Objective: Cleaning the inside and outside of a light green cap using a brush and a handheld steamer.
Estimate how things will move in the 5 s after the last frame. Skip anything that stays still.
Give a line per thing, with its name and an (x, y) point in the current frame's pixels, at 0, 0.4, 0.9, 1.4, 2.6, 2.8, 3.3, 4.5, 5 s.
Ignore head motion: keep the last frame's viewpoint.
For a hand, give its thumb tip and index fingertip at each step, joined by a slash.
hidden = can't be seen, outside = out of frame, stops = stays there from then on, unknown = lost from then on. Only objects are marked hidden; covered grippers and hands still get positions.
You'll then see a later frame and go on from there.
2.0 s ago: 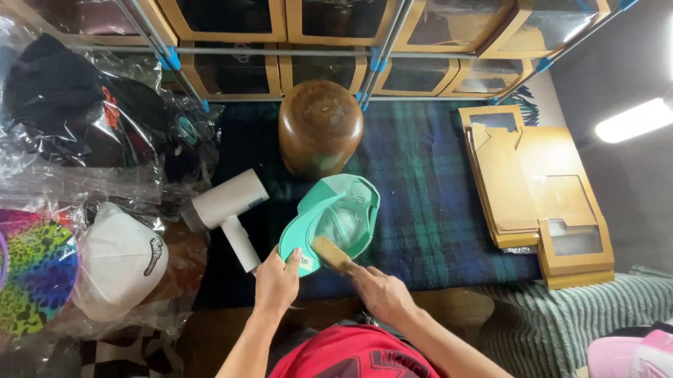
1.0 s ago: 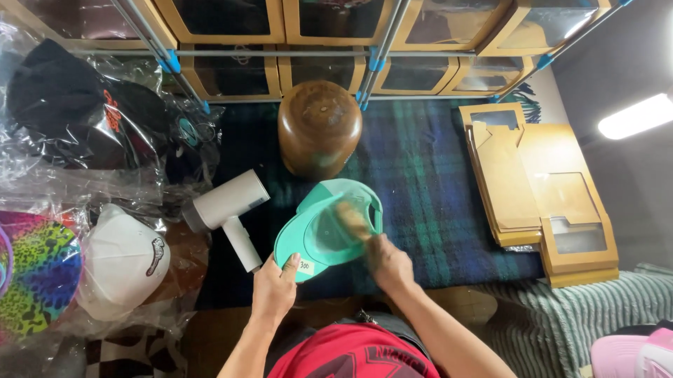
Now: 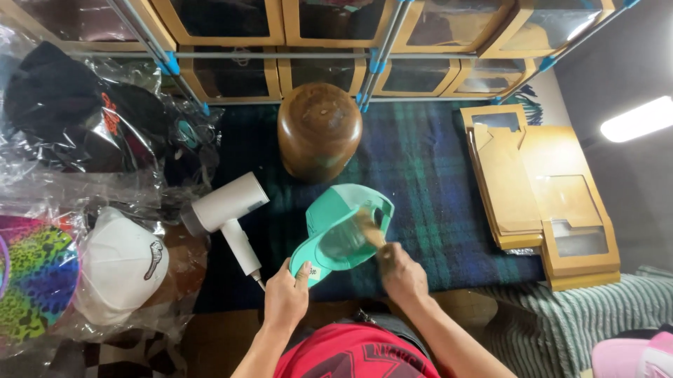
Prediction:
light green cap: (343, 230) (334, 228) (327, 230) (323, 229) (346, 219) (354, 216) stops
wooden brush: (372, 233) (351, 263) (356, 243) (347, 242) (359, 248) (363, 224) (333, 259) (360, 248) (345, 265)
left hand: (303, 261)/(301, 267) (298, 260)/(299, 262) (293, 266)/(293, 268) (292, 259)/(289, 263) (335, 208)/(330, 204) (350, 198)/(345, 190) (348, 200)/(342, 194) stops
right hand: (380, 259)/(380, 258) (368, 286)/(368, 283) (371, 266)/(371, 264) (369, 266)/(370, 257) (374, 271)/(380, 264) (374, 242)/(375, 235) (347, 270)/(354, 264) (378, 267)/(384, 261) (369, 282)/(373, 271)

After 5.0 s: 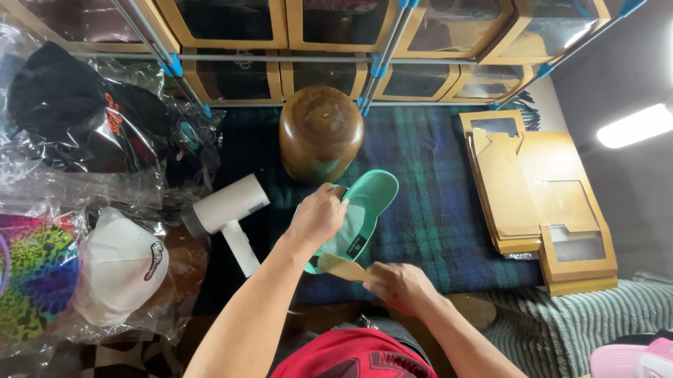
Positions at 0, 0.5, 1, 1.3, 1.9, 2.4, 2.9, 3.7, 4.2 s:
wooden brush: (346, 270) (367, 225) (363, 247) (351, 252) (354, 241) (378, 230) (345, 279) (374, 241) (379, 229)
left hand: (345, 205)/(344, 197) (345, 203)/(339, 198) (352, 200)/(347, 193) (351, 204)/(347, 198) (346, 201)/(340, 197) (351, 212)/(348, 207) (354, 227)/(352, 218) (364, 197)/(365, 196) (361, 194)/(354, 194)
right hand: (370, 287)/(374, 276) (377, 246)/(380, 242) (381, 267)/(388, 259) (368, 268)/(373, 262) (368, 259)/(371, 252) (393, 255)/(396, 250) (363, 294)/(370, 286) (385, 258)/(390, 254) (388, 254)/(392, 244)

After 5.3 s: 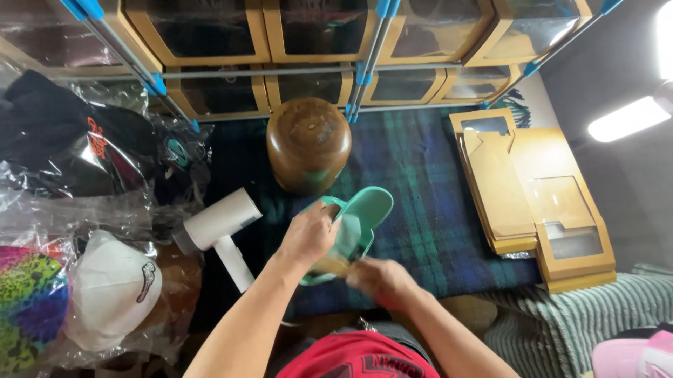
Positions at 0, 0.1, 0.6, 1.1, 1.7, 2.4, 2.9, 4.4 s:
wooden brush: (336, 267) (368, 236) (366, 249) (360, 227) (356, 247) (362, 230) (373, 236) (328, 277)
left hand: (342, 217)/(338, 216) (339, 220)/(335, 216) (343, 218)/(341, 217) (346, 205)/(339, 202) (353, 207)/(347, 205) (351, 208)/(347, 206) (350, 209)/(348, 208) (347, 205)/(341, 201)
right hand: (350, 283)/(352, 275) (379, 261)/(382, 257) (379, 274)/(382, 268) (370, 244)/(371, 236) (365, 261)/(368, 255) (371, 247)/(368, 241) (387, 257)/(387, 251) (341, 294)/(348, 296)

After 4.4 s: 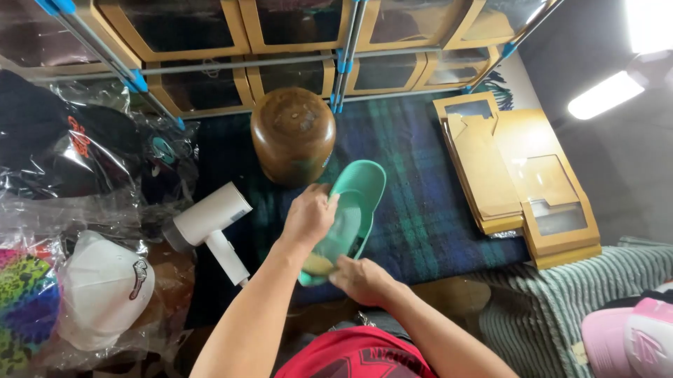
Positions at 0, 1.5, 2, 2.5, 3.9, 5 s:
light green cap: (346, 218) (320, 231) (313, 245) (322, 236) (330, 228) (322, 229)
wooden brush: (322, 267) (336, 249) (349, 204) (343, 209) (317, 246) (341, 231)
left hand: (338, 195)/(332, 192) (289, 268)/(288, 263) (296, 291)/(289, 282) (314, 272)/(316, 265) (312, 264)/(310, 268) (296, 253)/(299, 256)
right hand: (335, 283)/(342, 284) (354, 266)/(349, 256) (364, 220)/(365, 211) (361, 228)/(358, 220) (331, 256)/(338, 256) (359, 259)/(360, 249)

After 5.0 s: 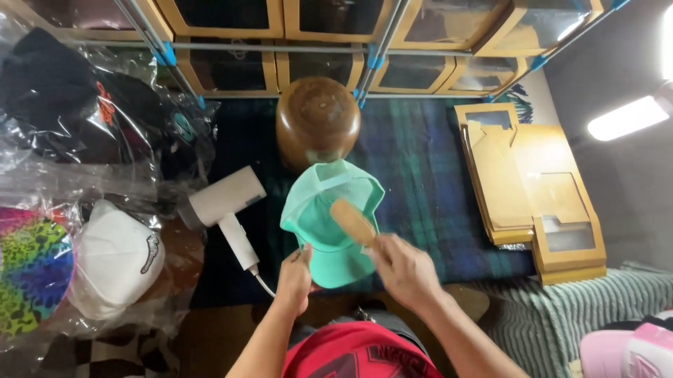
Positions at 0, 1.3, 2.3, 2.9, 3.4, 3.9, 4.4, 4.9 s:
light green cap: (333, 223) (346, 223) (348, 219) (348, 221) (329, 218) (331, 217) (334, 226) (341, 220)
wooden brush: (356, 226) (365, 222) (345, 222) (376, 219) (351, 236) (347, 241) (364, 223) (348, 238)
left hand: (307, 244)/(307, 248) (314, 251)/(307, 263) (317, 253)/(312, 252) (315, 246)/(293, 231) (294, 240)/(290, 245) (294, 237)/(292, 244) (295, 249)/(286, 245) (309, 247)/(304, 252)
right hand: (373, 255)/(373, 245) (377, 241)/(379, 243) (362, 243)/(360, 230) (385, 232)/(384, 227) (367, 258)/(366, 242) (364, 268)/(363, 254) (374, 243)/(370, 227) (362, 265)/(354, 242)

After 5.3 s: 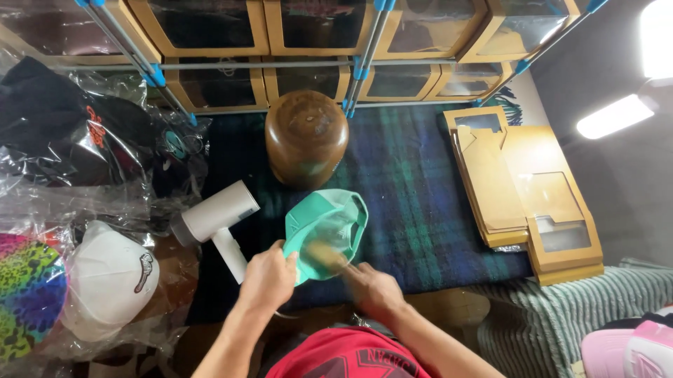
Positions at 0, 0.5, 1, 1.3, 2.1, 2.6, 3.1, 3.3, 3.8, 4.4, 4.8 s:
light green cap: (326, 233) (328, 221) (330, 213) (336, 212) (341, 221) (345, 230) (323, 219) (328, 231) (333, 241) (311, 148) (313, 153)
wooden brush: (331, 258) (355, 229) (340, 236) (344, 230) (362, 224) (319, 279) (408, 245) (411, 234) hidden hidden hidden
left hand: (294, 254)/(286, 256) (306, 227)/(288, 212) (305, 225)/(295, 218) (308, 220)/(307, 219) (331, 222)/(335, 221) (323, 221)/(323, 206) (293, 221)/(294, 229) (303, 237)/(297, 222) (283, 279)/(287, 262) (268, 132)/(264, 119) (271, 105)/(281, 109)
right hand: (355, 285)/(336, 265) (362, 251)/(362, 236) (354, 260)/(342, 242) (361, 252)/(352, 236) (380, 246)/(366, 219) (333, 295)/(322, 274) (406, 255)/(407, 250) (393, 242)/(407, 241) (378, 191)/(372, 192) (345, 131)/(341, 113) (340, 104)/(338, 114)

